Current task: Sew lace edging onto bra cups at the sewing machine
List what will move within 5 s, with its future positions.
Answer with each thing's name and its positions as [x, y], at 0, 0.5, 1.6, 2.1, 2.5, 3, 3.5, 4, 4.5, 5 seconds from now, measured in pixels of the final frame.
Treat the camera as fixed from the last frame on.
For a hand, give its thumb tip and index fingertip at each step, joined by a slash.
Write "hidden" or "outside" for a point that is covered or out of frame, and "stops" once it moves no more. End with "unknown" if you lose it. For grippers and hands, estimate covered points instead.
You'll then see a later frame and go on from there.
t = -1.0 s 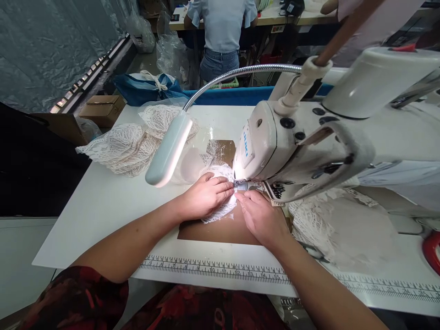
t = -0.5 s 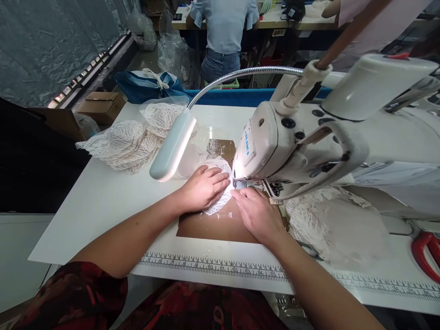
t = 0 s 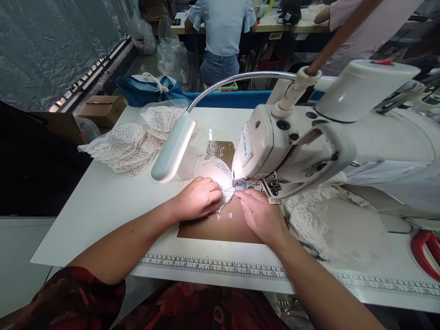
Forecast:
pale pink bra cup with white lace: [217, 178] [216, 179] [215, 176] [213, 175] [213, 175] [213, 176] [213, 174] [212, 172] [211, 169] [209, 168]
left hand: [224, 204]/[219, 200] [221, 197]/[215, 201] [224, 205]/[231, 194] [223, 210]/[229, 204] [223, 211]/[230, 206] [225, 211]/[229, 207] [227, 202]/[233, 193] [227, 200]/[234, 191] [227, 195]/[233, 190] [227, 193]/[232, 184]
right hand: [245, 200]/[233, 194] [244, 203]/[232, 195] [248, 203]/[233, 193] [243, 214]/[228, 209] [240, 216]/[226, 212] [244, 214]/[230, 209] [241, 215]/[231, 210] [245, 210]/[231, 203] [247, 202]/[233, 191] [247, 202]/[233, 192]

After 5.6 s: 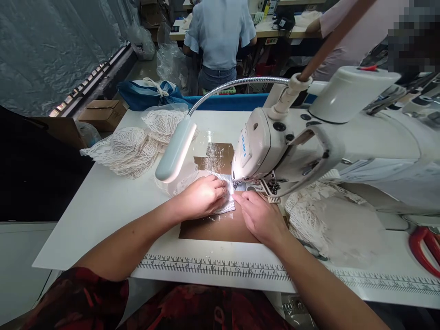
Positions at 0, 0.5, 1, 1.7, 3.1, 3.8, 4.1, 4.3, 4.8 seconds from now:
pale pink bra cup with white lace: [210, 186] [201, 187] [206, 187] [207, 184] [206, 172] [198, 184] [224, 237] [224, 233] [217, 246]
black thread snips: [309, 248] [309, 248] [309, 248] [309, 248] [309, 248] [281, 237] [287, 237] [297, 242] [263, 224]
left hand: [227, 200]/[226, 197] [234, 202]/[236, 192] [215, 211]/[229, 207] [225, 205]/[224, 204] [217, 188]/[228, 182] [211, 200]/[217, 204] [218, 224]/[227, 208] [229, 221]/[234, 191] [232, 227]/[226, 225]
right hand: [245, 203]/[233, 198] [245, 202]/[234, 199] [245, 203]/[234, 195] [238, 207]/[237, 211] [236, 205]/[230, 197] [299, 245]/[280, 230] [293, 242]/[283, 231] [304, 251]/[292, 240] [260, 228]/[246, 211]

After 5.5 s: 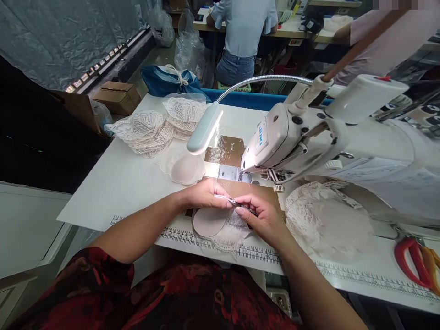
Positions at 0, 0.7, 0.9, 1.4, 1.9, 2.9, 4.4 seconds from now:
pale pink bra cup with white lace: [217, 225] [216, 229] [216, 231] [227, 222] [226, 233] [219, 233] [248, 235]
pale pink bra cup with white lace: [187, 170] [187, 170] [187, 170] [187, 170] [187, 170] [187, 170] [207, 213]
black thread snips: [242, 206] [239, 207] [237, 209] [252, 208] [256, 217] [236, 208] [239, 194]
left hand: [235, 207]/[230, 211] [236, 215]/[225, 216] [231, 214]/[232, 212] [204, 194]/[206, 191] [224, 212]/[221, 210] [229, 211]/[227, 213] [227, 197]/[221, 199]
right hand: [236, 208]/[233, 203] [233, 206]/[230, 205] [231, 209]/[229, 196] [242, 208]/[240, 210] [245, 218]/[245, 219] [231, 208]/[227, 206] [231, 194]/[230, 194]

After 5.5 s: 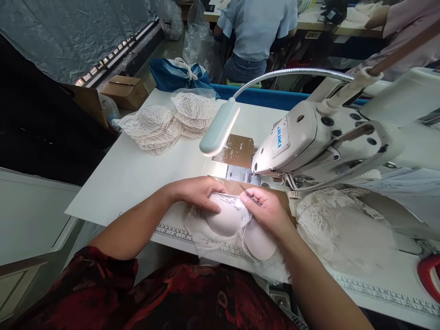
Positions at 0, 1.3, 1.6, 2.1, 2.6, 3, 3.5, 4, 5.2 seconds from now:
pale pink bra cup with white lace: [261, 241] [262, 248] [262, 248] [262, 248] [262, 248] [262, 248] [262, 248] [262, 248] [203, 221]
pale pink bra cup with white lace: [223, 218] [219, 221] [217, 216] [221, 219] [225, 225] [224, 218] [224, 220] [225, 222] [161, 203]
black thread snips: [252, 197] hidden [247, 200] [242, 203] [243, 203] [249, 200] [250, 199] [245, 202] [227, 190]
left hand: [222, 209]/[228, 204] [232, 204]/[232, 204] [231, 199]/[231, 199] [235, 203]/[236, 204] [230, 211]/[226, 211] [217, 193]/[214, 194] [229, 206]/[228, 197] [237, 204]/[236, 206] [167, 188]/[173, 191]

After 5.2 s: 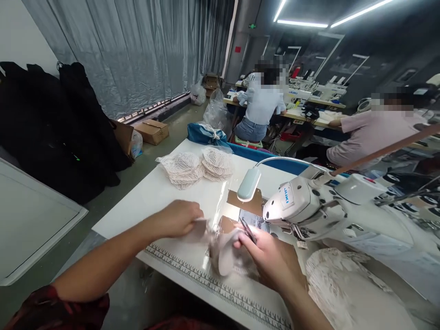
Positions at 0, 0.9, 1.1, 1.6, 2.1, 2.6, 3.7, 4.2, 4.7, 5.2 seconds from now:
black thread snips: [247, 230] [247, 277] [271, 307] [278, 319] [279, 304] [310, 306] [321, 313] stops
bra cup with loose lace layer: hidden hidden hidden [401, 329] [383, 304] [295, 313] [227, 290] [247, 288] [265, 286] [257, 291]
bra cup with loose lace layer: hidden hidden hidden hidden hidden hidden [207, 252] [181, 205] [183, 212] [183, 212]
left hand: [195, 220]/[198, 224] [230, 216]/[231, 200] [312, 307]/[325, 296] [383, 327]/[405, 304] [358, 277]/[383, 275] [302, 294]/[289, 290] [223, 245]/[227, 238] [217, 218]/[222, 207] outside [235, 319]/[243, 304]
right hand: [241, 230]/[236, 232] [258, 274]/[245, 264] [276, 299]/[266, 288] [287, 315]/[279, 304] [283, 324]/[280, 290] [322, 311]/[312, 290] [233, 298]/[224, 284] unknown

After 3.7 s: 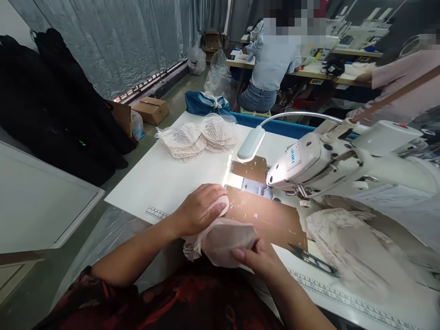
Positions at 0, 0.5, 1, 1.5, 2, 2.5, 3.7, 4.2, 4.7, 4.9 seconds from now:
bra cup with loose lace layer: [227, 243] [246, 241] [264, 240] [256, 244] [265, 239] [251, 270] [246, 241] [246, 247] [246, 250] [247, 251]
bra cup with loose lace layer: [210, 215] [183, 177] [185, 183] stops
left hand: [224, 208]/[228, 202] [219, 186]/[224, 176] [239, 310]/[269, 273] [234, 264]/[242, 253] [233, 234]/[232, 243] [246, 261]/[255, 214] [247, 219]/[235, 231] [247, 243]/[245, 233] [248, 240]/[242, 242] [251, 236]/[243, 244]

